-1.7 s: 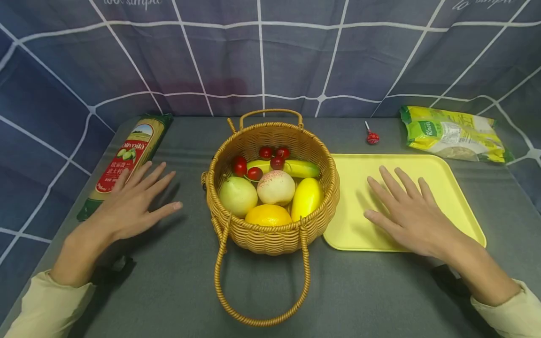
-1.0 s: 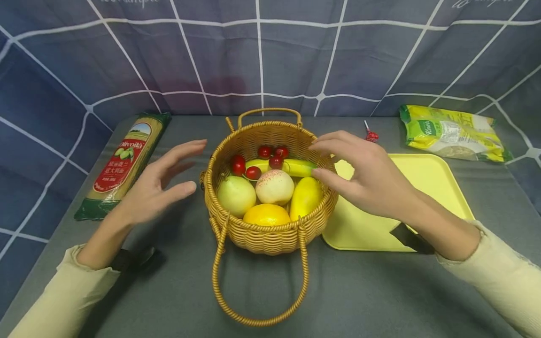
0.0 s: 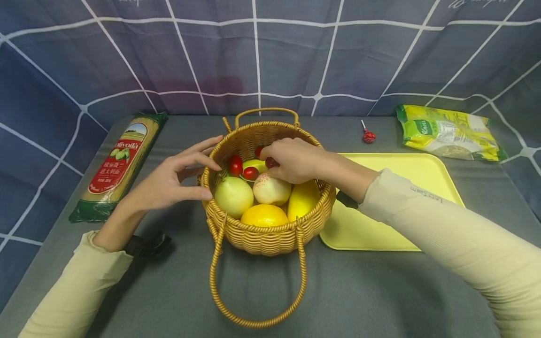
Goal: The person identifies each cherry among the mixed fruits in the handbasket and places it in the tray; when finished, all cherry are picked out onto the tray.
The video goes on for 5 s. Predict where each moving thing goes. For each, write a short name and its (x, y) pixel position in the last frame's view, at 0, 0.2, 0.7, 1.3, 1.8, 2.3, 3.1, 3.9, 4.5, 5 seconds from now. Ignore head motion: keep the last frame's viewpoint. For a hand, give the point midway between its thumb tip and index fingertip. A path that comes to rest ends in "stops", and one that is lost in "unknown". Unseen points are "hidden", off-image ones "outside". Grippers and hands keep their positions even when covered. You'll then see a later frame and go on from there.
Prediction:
dark red cherry: (271, 162) (271, 163) (272, 162) (260, 161) (277, 150) (331, 151) (369, 199) (369, 206) stops
right hand: (260, 170) (261, 171) (269, 165) (262, 165) (279, 154) (332, 159) (372, 204) (374, 207) (354, 167) (276, 163)

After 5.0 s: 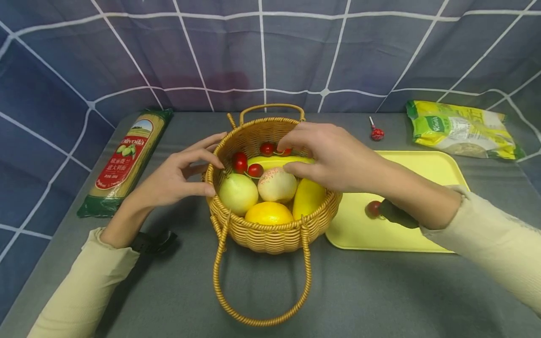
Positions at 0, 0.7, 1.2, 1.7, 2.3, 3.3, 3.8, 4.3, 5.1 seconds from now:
red cherry: (254, 171) (254, 170) (256, 170) (258, 169) (256, 168) (341, 152) (393, 173) (399, 196) (397, 198)
right hand: (281, 161) (251, 180) (248, 185) (253, 175) (249, 172) (335, 156) (391, 178) (399, 199) (399, 188)

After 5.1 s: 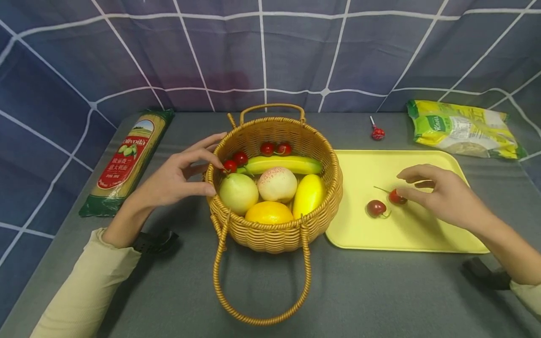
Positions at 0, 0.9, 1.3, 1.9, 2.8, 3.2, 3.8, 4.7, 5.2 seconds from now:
red cherry: (230, 166) (230, 166) (230, 166) (230, 166) (231, 168) (233, 168) (243, 164) (253, 173) (288, 164)
right hand: (399, 187) (298, 149) (249, 156) (228, 169) (229, 176) (232, 178) (244, 173) (250, 182) (285, 174)

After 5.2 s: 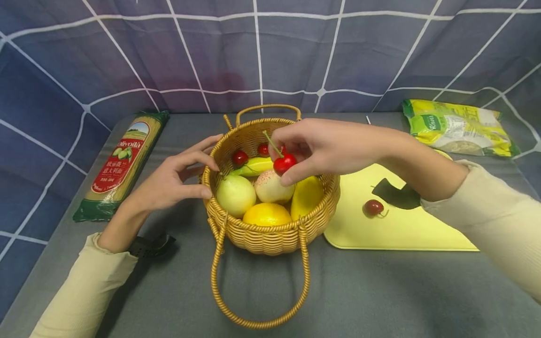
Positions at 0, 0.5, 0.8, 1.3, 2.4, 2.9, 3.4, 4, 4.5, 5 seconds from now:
red cherry: (285, 165) (368, 170) (402, 181) (417, 204) (413, 206) (413, 206) hidden hidden hidden hidden
red cherry: (282, 149) (282, 149) (282, 149) (282, 149) (282, 149) (282, 149) (282, 149) hidden hidden (274, 157)
right hand: (282, 176) (360, 170) (399, 175) (413, 202) (400, 176) (333, 151) (267, 155) (262, 160) (261, 163) (262, 169)

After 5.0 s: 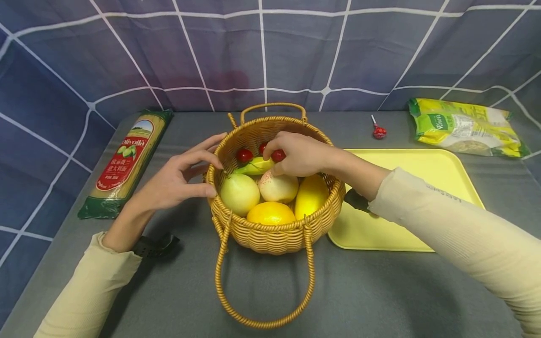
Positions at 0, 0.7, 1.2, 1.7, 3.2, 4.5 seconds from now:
red cherry: (278, 156) (275, 153) (268, 151) (298, 151) (382, 194) hidden
right hand: (267, 168) (266, 160) (258, 156) (289, 151) (379, 195) (304, 156)

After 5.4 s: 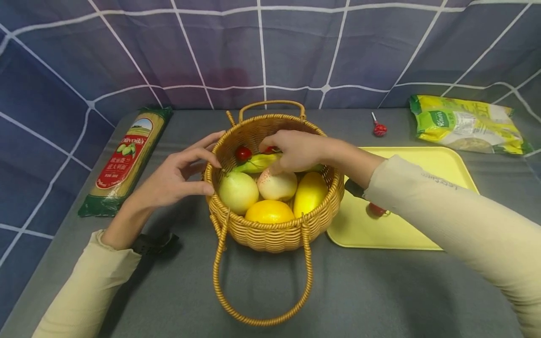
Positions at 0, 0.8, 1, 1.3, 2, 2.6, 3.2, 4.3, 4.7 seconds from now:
red cherry: (269, 149) (268, 150) (267, 152) (267, 150) (262, 153) (261, 155) (297, 156) (392, 173) (394, 183)
right hand: (263, 161) (261, 157) (260, 160) (260, 156) (257, 157) (255, 160) (292, 159) (388, 172) (393, 185)

